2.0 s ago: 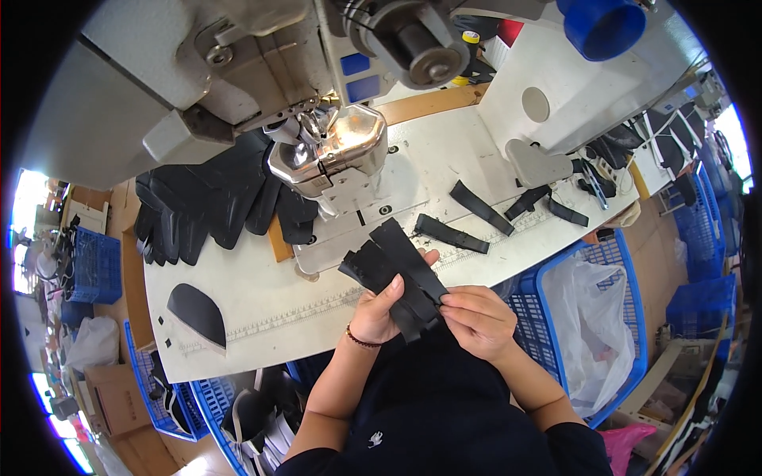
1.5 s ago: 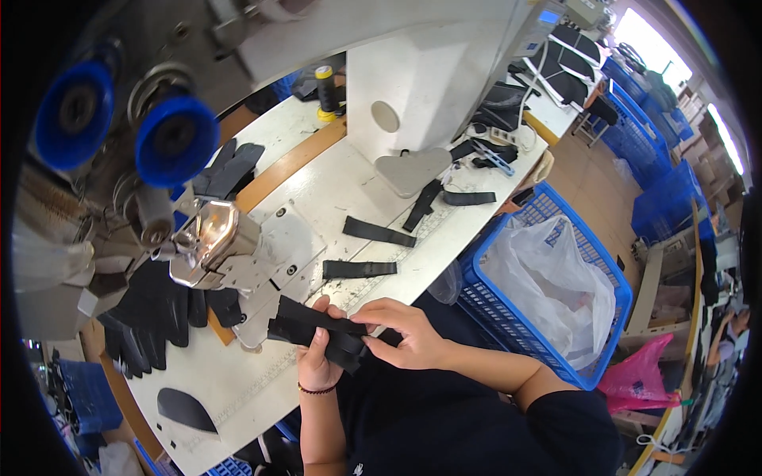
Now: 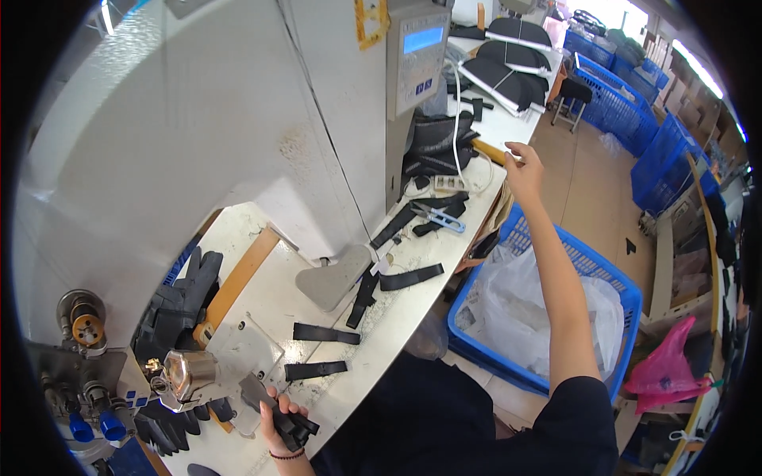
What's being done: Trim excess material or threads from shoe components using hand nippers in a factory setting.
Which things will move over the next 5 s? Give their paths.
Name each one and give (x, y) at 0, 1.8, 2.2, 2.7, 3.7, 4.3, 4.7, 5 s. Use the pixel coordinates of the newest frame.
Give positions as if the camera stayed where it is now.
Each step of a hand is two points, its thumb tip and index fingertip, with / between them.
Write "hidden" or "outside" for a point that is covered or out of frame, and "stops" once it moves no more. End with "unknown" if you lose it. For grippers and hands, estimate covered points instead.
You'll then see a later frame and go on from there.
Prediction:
bunch of black folded strips: (276, 413) (256, 415) (252, 422) (247, 417) (251, 407) (258, 402) (275, 396) (274, 396)
black folded strip: (411, 277) (282, 390) (287, 399) (286, 403) (290, 405) (296, 397) (357, 333) (400, 310)
left hand: (258, 404)/(269, 391) (272, 414)/(271, 391) (266, 416)/(263, 400) (272, 401)/(262, 402) (276, 397)/(263, 391) (274, 391)/(268, 383) (263, 385)/(272, 372) (249, 389)/(257, 367)
right hand: (511, 155)/(511, 145) (317, 405)/(309, 415) (324, 410)/(317, 420) (331, 393)/(316, 408) (330, 419)/(327, 411) (334, 411)/(330, 403) (385, 342)/(383, 340) (433, 307)/(429, 309)

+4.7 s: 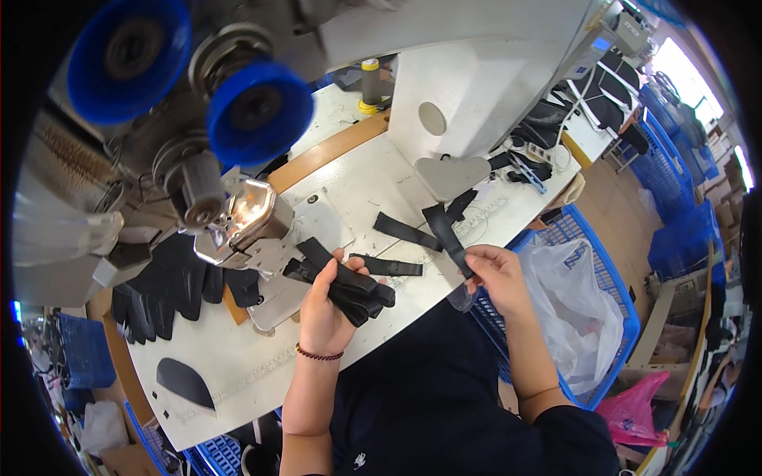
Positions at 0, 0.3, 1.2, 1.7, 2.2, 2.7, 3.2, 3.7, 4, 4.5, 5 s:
bunch of black folded strips: (339, 282) (340, 281) (338, 280) (340, 281) (345, 277) (345, 285) (336, 285) (323, 293) (330, 288) (340, 292) (342, 292)
blue thread nippers: (526, 173) (526, 173) (523, 172) (580, 176) (565, 163) stops
black folded strip: (449, 239) (486, 235) (499, 195) stops
black folded strip: hidden hidden (521, 162) (521, 162) (522, 163) (546, 167) (426, 251) (387, 269) (407, 245) (363, 271) (375, 282)
left hand: (331, 264)/(346, 253) (312, 265)/(331, 241) (332, 265)/(345, 258) (333, 264)/(347, 265) (333, 252)/(346, 270) (354, 274)/(358, 265) (356, 277)/(363, 264) (347, 285)/(346, 263) (347, 281)/(351, 258) (357, 273)/(378, 258) (364, 278)/(382, 263)
right hand: (473, 256)/(465, 256) (515, 242)/(508, 244) (532, 193)/(535, 187) (574, 191)/(577, 191) (546, 174)/(545, 166) (552, 184)/(555, 181) (468, 274)/(466, 261) (435, 293)/(433, 281) (438, 278)/(442, 264) (412, 314)/(403, 311) (422, 307)/(413, 285)

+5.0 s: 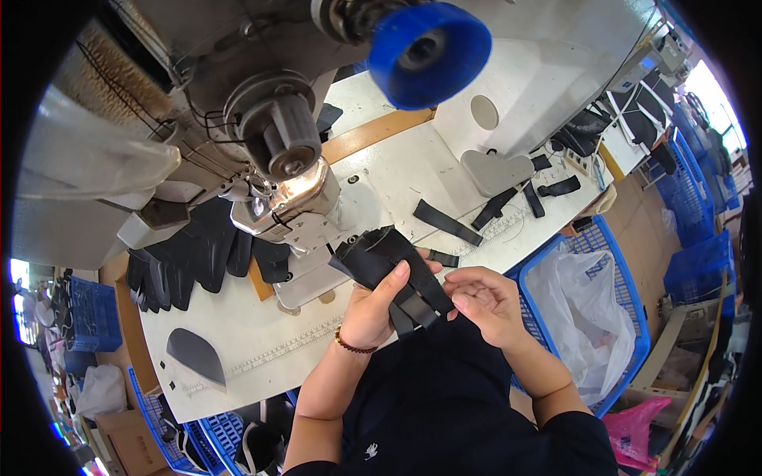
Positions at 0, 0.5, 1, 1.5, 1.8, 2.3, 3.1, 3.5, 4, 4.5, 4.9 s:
bunch of black folded strips: (380, 276) (383, 277) (391, 269) (381, 270) (381, 269) (380, 268) (376, 269) (374, 270) (377, 272) (396, 278) (401, 288)
black folded strip: (416, 269) (416, 269) (454, 233) (587, 182) (566, 183) stops
black folded strip: (494, 208) (494, 208) (494, 208) (494, 208) (494, 208) (495, 205) (414, 287) (418, 285) (424, 291) (455, 290) (453, 296)
left hand: (405, 264)/(423, 251) (406, 266)/(424, 253) (408, 261)/(428, 252) (395, 258)/(406, 257) (388, 255)/(403, 252) (396, 260)/(400, 250) (409, 287)/(408, 244) (417, 294)/(414, 250) (418, 299)/(415, 254) (433, 297)/(439, 272) (440, 312)/(441, 285)
right hand: (458, 299)/(451, 276) (452, 301)/(443, 281) (481, 278)/(481, 258) (588, 199)/(586, 195) (555, 203)/(564, 195) (488, 234)/(477, 213) (467, 293)/(467, 287) (476, 290)/(474, 281) (477, 289)/(476, 283) (479, 251)/(477, 256) (471, 253)/(461, 250)

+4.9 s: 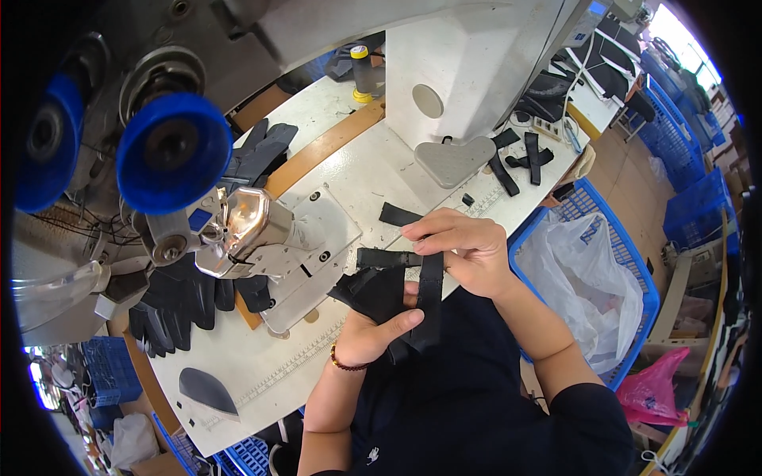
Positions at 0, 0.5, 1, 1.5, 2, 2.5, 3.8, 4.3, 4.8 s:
bunch of black folded strips: (375, 297) (367, 298) (362, 298) (367, 298) (374, 295) (362, 299) (344, 294) (350, 292) (360, 307)
black folded strip: (429, 297) (422, 285) (419, 285) (411, 286) (417, 285) (427, 254) (411, 277) (407, 275) (395, 267)
left hand: (419, 315)/(416, 288) (416, 307)/(411, 287) (411, 305)/(410, 288) (389, 306)/(418, 284) (386, 297)/(419, 287) (380, 281)/(397, 262) (383, 279)/(380, 270) (373, 270)/(380, 269) (359, 273)/(394, 256)
right hand: (438, 251)/(422, 252) (443, 233)/(428, 203) (439, 250)/(405, 247) (422, 257)/(436, 260) (430, 247)/(440, 251) (475, 262)/(463, 250) (435, 301)/(434, 280) (431, 298)/(431, 280) (431, 303)/(422, 282)

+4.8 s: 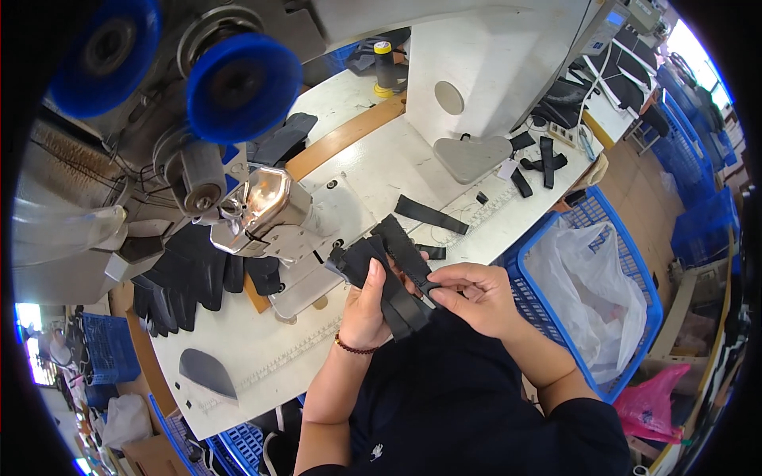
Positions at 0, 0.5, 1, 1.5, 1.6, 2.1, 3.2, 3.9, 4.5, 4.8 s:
bunch of black folded strips: (379, 281) (370, 275) (371, 265) (357, 265) (367, 262) (369, 275) stops
black folded strip: (407, 256) (440, 240) (424, 251) (413, 226) (429, 214) (424, 235) (430, 257) (403, 256) stops
black folded strip: hidden hidden hidden hidden hidden (355, 268) (364, 266) (377, 269) stops
black folded strip: (426, 251) (426, 251) (426, 251) (396, 225) (413, 213) stops
left hand: (372, 259)/(407, 246) (375, 251)/(402, 250) (384, 269)/(398, 243) (355, 262)/(341, 238) (369, 266)/(340, 235) (365, 277)/(341, 246) (355, 265)/(377, 260) (366, 264)/(389, 269) (365, 264)/(384, 280) (364, 260)/(386, 269)
right hand: (440, 294)/(433, 273) (449, 281)/(440, 259) (446, 276)/(434, 262) (426, 245)/(417, 248) (436, 235)/(426, 236) (443, 255)/(433, 255) (438, 284)/(433, 273) (412, 281)/(406, 273) (410, 277)/(405, 281) (408, 274)/(406, 281)

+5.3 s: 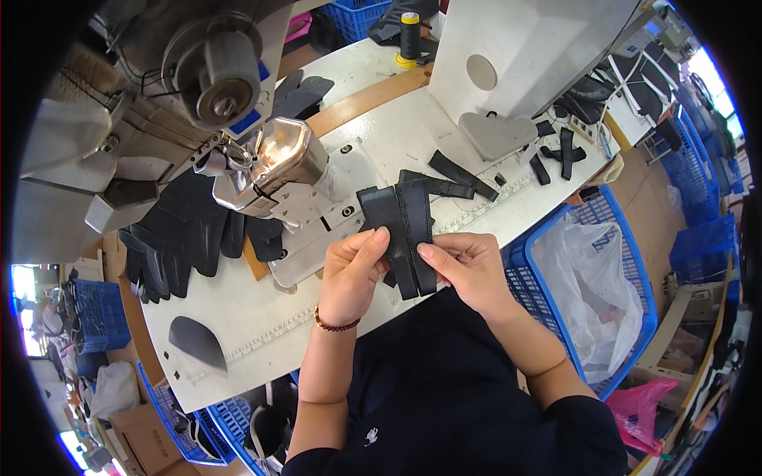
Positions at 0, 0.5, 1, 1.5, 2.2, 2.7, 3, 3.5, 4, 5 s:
black folded strip: (539, 169) (539, 169) (539, 169) (539, 169) (539, 169) (539, 169) (539, 169) (539, 169) (539, 169) (558, 160)
black folded strip: (418, 236) (421, 235) (421, 235) (422, 235) (421, 235) (472, 201) (464, 208) (421, 230) (389, 226) (369, 236)
black folded strip: (392, 240) (394, 241) (395, 242) (396, 244) (396, 244) (340, 226) hidden hidden hidden hidden
left hand: (378, 232)/(403, 239) (385, 233)/(405, 246) (386, 235)/(405, 246) (387, 235)/(408, 245) (388, 235)/(406, 248) (335, 222)/(340, 203) (363, 226)/(346, 200) (413, 249)/(423, 233) (405, 251)/(411, 229) (384, 257)/(392, 233)
right hand: (426, 248)/(421, 253) (428, 251)/(421, 251) (429, 251)/(422, 253) (429, 252)/(424, 255) (429, 251)/(424, 253) (478, 212)/(470, 211) (468, 223)/(460, 222) (441, 247)/(425, 243) (464, 240)/(457, 235) (572, 194)/(559, 176)

